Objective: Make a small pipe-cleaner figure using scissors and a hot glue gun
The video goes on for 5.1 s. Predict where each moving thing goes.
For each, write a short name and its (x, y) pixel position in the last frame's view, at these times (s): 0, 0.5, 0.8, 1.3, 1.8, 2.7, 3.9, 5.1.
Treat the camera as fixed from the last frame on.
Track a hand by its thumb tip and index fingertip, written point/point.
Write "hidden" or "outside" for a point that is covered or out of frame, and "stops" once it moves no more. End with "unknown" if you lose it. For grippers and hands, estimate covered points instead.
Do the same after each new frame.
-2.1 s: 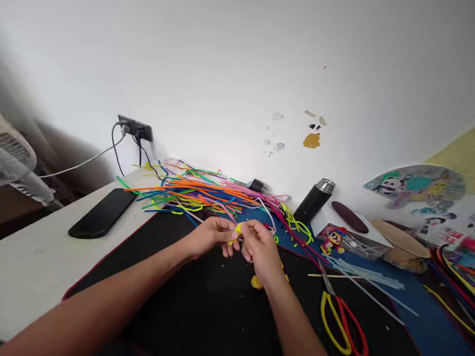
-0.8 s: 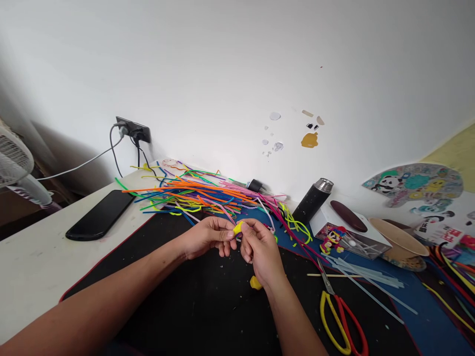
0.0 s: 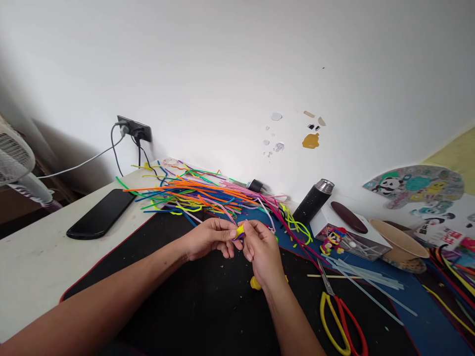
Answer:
left hand: (240, 233)/(240, 241) (240, 231)/(236, 241) (239, 231)/(237, 243) (246, 241)/(244, 246) (246, 239)/(241, 247) (242, 234)/(248, 233) (243, 238)/(241, 245) (247, 239)/(238, 249)

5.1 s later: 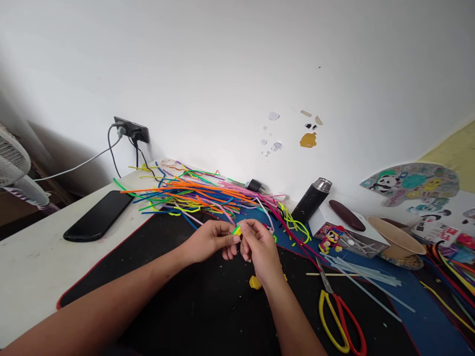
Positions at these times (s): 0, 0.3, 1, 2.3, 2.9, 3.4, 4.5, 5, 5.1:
left hand: (245, 238)/(237, 249) (245, 239)/(234, 252) (239, 231)/(237, 243) (245, 238)/(236, 249) (240, 235)/(238, 249) (242, 236)/(237, 248) (240, 237)/(237, 240) (237, 230)/(234, 229) (237, 229)/(236, 228)

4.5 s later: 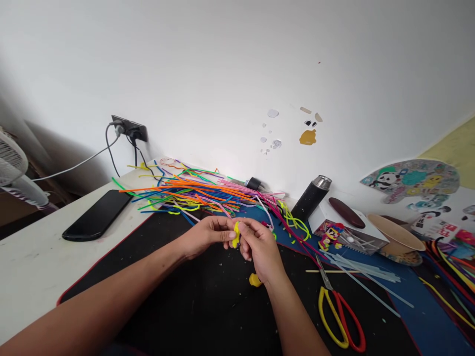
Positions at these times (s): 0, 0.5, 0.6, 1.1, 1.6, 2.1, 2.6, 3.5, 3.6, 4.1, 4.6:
small yellow, purple and green pipe-cleaner figure: (236, 234) (233, 226) (233, 227) (225, 214) (222, 213) (235, 244) (244, 280) (236, 233) (233, 226) (225, 213) (230, 220)
yellow hot glue gun: (255, 280) (255, 280) (255, 280) (255, 280) (255, 280) (269, 264) (267, 272) (269, 221) (265, 214) (257, 197) (267, 204)
left hand: (240, 235)/(236, 238) (237, 228)/(234, 228) (236, 228)/(235, 226) (229, 214)/(226, 216) (226, 212)/(222, 215) (239, 245)/(241, 244) (249, 283)/(252, 279) (238, 230)/(242, 229) (235, 224)/(238, 225) (227, 210)/(231, 209) (233, 219)/(240, 217)
right hand: (239, 221)/(233, 223) (248, 215)/(244, 223) (245, 217)/(243, 225) (250, 216)/(250, 224) (233, 255)/(233, 248) (250, 278)/(252, 270) (248, 292)/(246, 286) (249, 236)/(251, 238) (248, 230)/(254, 235) (241, 211)/(253, 226) (247, 217)/(245, 215)

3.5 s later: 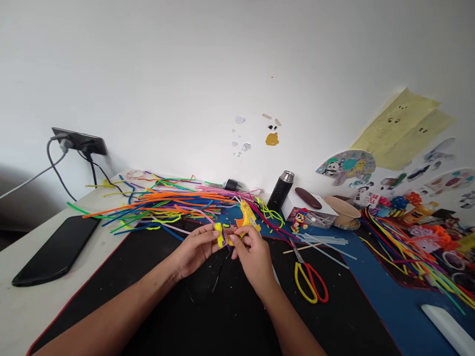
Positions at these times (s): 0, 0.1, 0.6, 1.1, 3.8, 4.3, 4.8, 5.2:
small yellow, purple and green pipe-cleaner figure: (220, 234) (217, 229) (207, 219) (213, 224) hidden hidden (218, 253) (218, 249)
yellow hot glue gun: (246, 219) (243, 213) (234, 200) (242, 205) hidden hidden (259, 206) (258, 210)
left hand: (222, 232)/(225, 230) (219, 227)/(221, 227) (209, 215)/(213, 214) (216, 223)/(222, 219) (260, 222)/(272, 218) (264, 225)/(278, 217) (219, 247)/(222, 248) (220, 253)/(218, 251)
right hand: (232, 235)/(235, 236) (230, 229)/(237, 233) (222, 214)/(234, 225) (228, 219)/(226, 217) (231, 227)/(227, 222) unknown

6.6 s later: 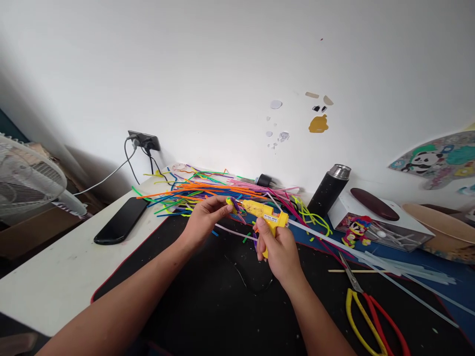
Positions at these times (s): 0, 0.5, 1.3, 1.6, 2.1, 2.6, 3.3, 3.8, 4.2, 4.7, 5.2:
small yellow, purple and green pipe-cleaner figure: (232, 206) (233, 207) (232, 207) (229, 204) (229, 204) (228, 202) (227, 200) (228, 201) (226, 200) stops
left hand: (236, 206)/(234, 205) (237, 208)/(234, 206) (237, 208)/(234, 205) (233, 205)/(233, 204) (233, 206)/(233, 204) (232, 205)/(231, 203) (230, 203)/(229, 199) (231, 204)/(230, 200) (229, 201)/(229, 198) stops

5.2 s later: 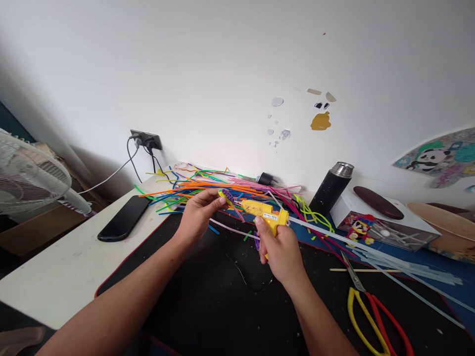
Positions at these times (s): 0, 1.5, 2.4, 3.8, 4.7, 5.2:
yellow hot glue gun: (269, 215) (270, 214) (267, 215) (296, 264) (284, 263) (280, 285)
left hand: (227, 199)/(227, 194) (226, 198)/(225, 193) (226, 196)/(223, 192) (225, 200)/(224, 203) (219, 196)/(221, 199) (224, 200)/(227, 204)
right hand: (256, 215)/(264, 251) (258, 215)/(265, 251) (254, 216)/(261, 248) (294, 251)/(279, 268) (272, 259)/(277, 271) (253, 236)/(257, 238)

